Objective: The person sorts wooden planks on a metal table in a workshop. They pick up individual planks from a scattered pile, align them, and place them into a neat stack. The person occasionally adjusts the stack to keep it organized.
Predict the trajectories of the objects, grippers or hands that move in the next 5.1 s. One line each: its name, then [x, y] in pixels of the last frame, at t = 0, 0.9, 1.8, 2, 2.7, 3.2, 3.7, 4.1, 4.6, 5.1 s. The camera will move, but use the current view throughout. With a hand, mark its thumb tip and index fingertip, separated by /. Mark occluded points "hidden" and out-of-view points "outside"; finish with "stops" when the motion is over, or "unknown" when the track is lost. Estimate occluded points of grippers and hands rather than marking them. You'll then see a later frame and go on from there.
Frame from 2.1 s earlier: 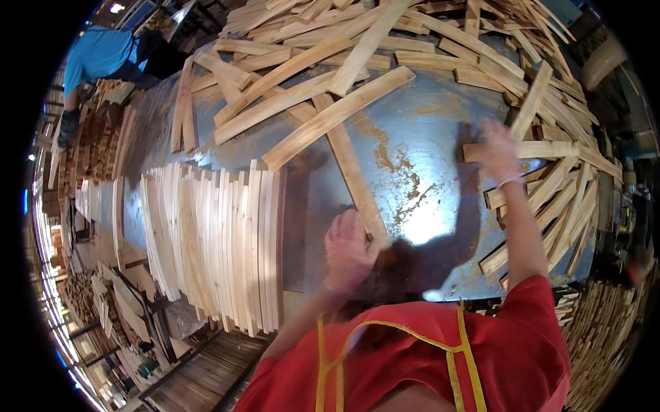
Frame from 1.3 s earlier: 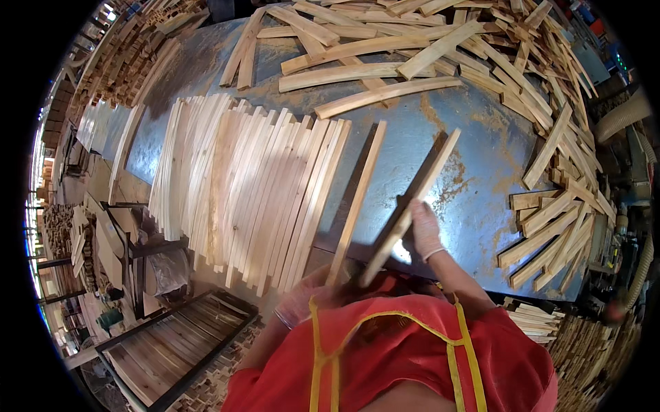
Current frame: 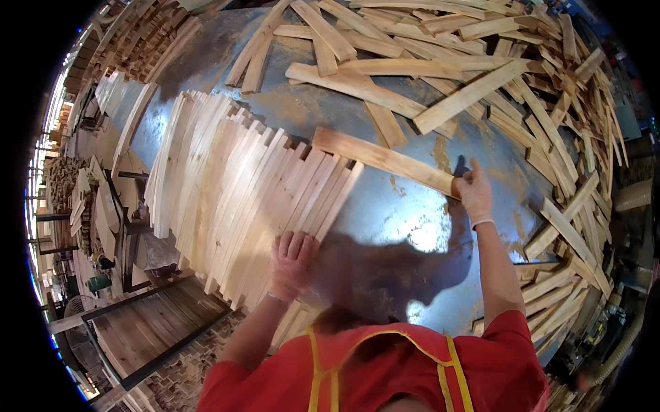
wide light wooden plank: [387, 162] [334, 224] [334, 224] [334, 224] hidden hidden hidden hidden hidden hidden
pale wooden plank: [356, 88] [356, 88] [447, 196] [397, 235] [338, 223] [343, 238] hidden hidden hidden hidden
tan wooden plank: [375, 107] [375, 107] [457, 176] [390, 221] [343, 201] [343, 214] hidden hidden hidden hidden
long pale wooden plank: [469, 96] [469, 96] [469, 96] [469, 96] [469, 96] [508, 179] [455, 225] [360, 247] hidden hidden
light wooden plank: [569, 235] [569, 235] [569, 235] [569, 235] [573, 241] [559, 213] [454, 268] [316, 320] hidden hidden
bundle of aligned planks: hidden hidden hidden hidden hidden hidden hidden [317, 253] [344, 249] [350, 240]
left hand: [313, 256]/[312, 237] [327, 252]/[326, 233] [326, 252]/[323, 227] [333, 249]/[324, 212] [330, 261]/[335, 238] [337, 262]/[342, 241] [346, 259]/[345, 238] [226, 288]/[213, 287] [276, 304]/[277, 296] [315, 228]/[299, 213]
right hand: [456, 176]/[470, 158] [377, 161]/[385, 147] [454, 264]/[474, 236] [355, 290]/[346, 282] [561, 225]/[549, 238] [516, 238]/[522, 224] [443, 265]/[469, 239] [338, 296]/[359, 259] [398, 237]/[425, 213] [394, 222]/[402, 203]

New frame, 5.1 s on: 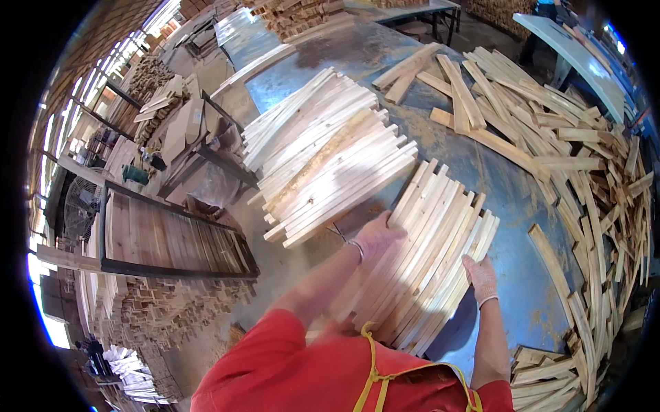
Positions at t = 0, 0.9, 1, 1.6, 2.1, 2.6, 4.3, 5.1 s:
bundle of aligned planks: [423, 257] [451, 246] [419, 264] [406, 251] [401, 258] stops
left hand: [404, 232]/[390, 216] [384, 221]/[399, 192] [366, 243]/[378, 213] [330, 244]/[335, 237] [314, 281]/[318, 284] [318, 254]/[329, 252] [346, 293]/[352, 280] [333, 302]/[342, 311]
right hand: [464, 257]/[472, 247] [475, 300]/[504, 286] [445, 329]/[462, 301] [409, 296]/[437, 285] [404, 304]/[422, 281] [405, 301]/[432, 286] [483, 368]/[494, 356] [410, 280]/[436, 269]

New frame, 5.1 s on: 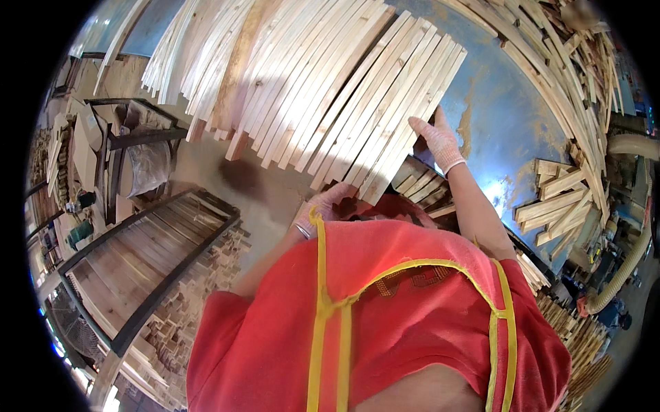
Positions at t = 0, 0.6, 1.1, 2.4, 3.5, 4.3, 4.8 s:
bundle of aligned planks: [387, 113] [387, 113] [387, 113] [387, 113] [387, 113] [376, 75] [315, 45]
row of stacked pale planks: [258, 72] [258, 72] [258, 72] [258, 72] [258, 72] [234, 31] [177, 23]
brown-streaked wooden plank: [404, 118] [403, 117] [440, 112] hidden hidden hidden hidden
left hand: [342, 183]/[353, 188] [367, 218]/[366, 200] [351, 218]/[367, 199] [399, 126]/[407, 106] [281, 103]/[276, 97] [276, 101]/[260, 97] [221, 71]/[202, 57]
right hand: [410, 119]/[428, 101] [419, 116]/[444, 103] [448, 116]/[428, 101] [514, 63]/[520, 53] [442, 113]/[454, 103] [401, 118]/[406, 118] [349, 84]/[347, 88]

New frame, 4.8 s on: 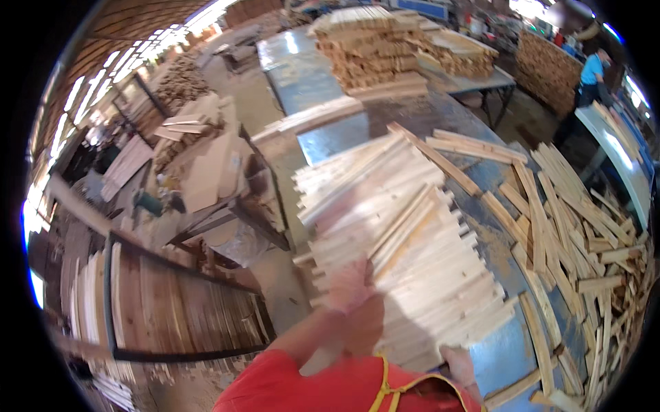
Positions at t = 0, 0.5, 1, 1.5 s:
bundle of aligned planks: [443, 314] [394, 247] [402, 248] [402, 248]
row of stacked pale planks: [371, 211] [363, 169] [398, 190] [398, 190]
golden wooden plank: [536, 340] [536, 340] [530, 342] [493, 340]
tan wooden plank: [521, 383] [521, 383] [521, 383] [498, 391]
left hand: [371, 285]/[365, 256] [342, 233]/[339, 208] [416, 313]/[436, 287] [440, 336]/[448, 317]
right hand: [443, 354]/[439, 354] [396, 267]/[405, 272] [505, 349]/[516, 333] [497, 386]/[518, 387]

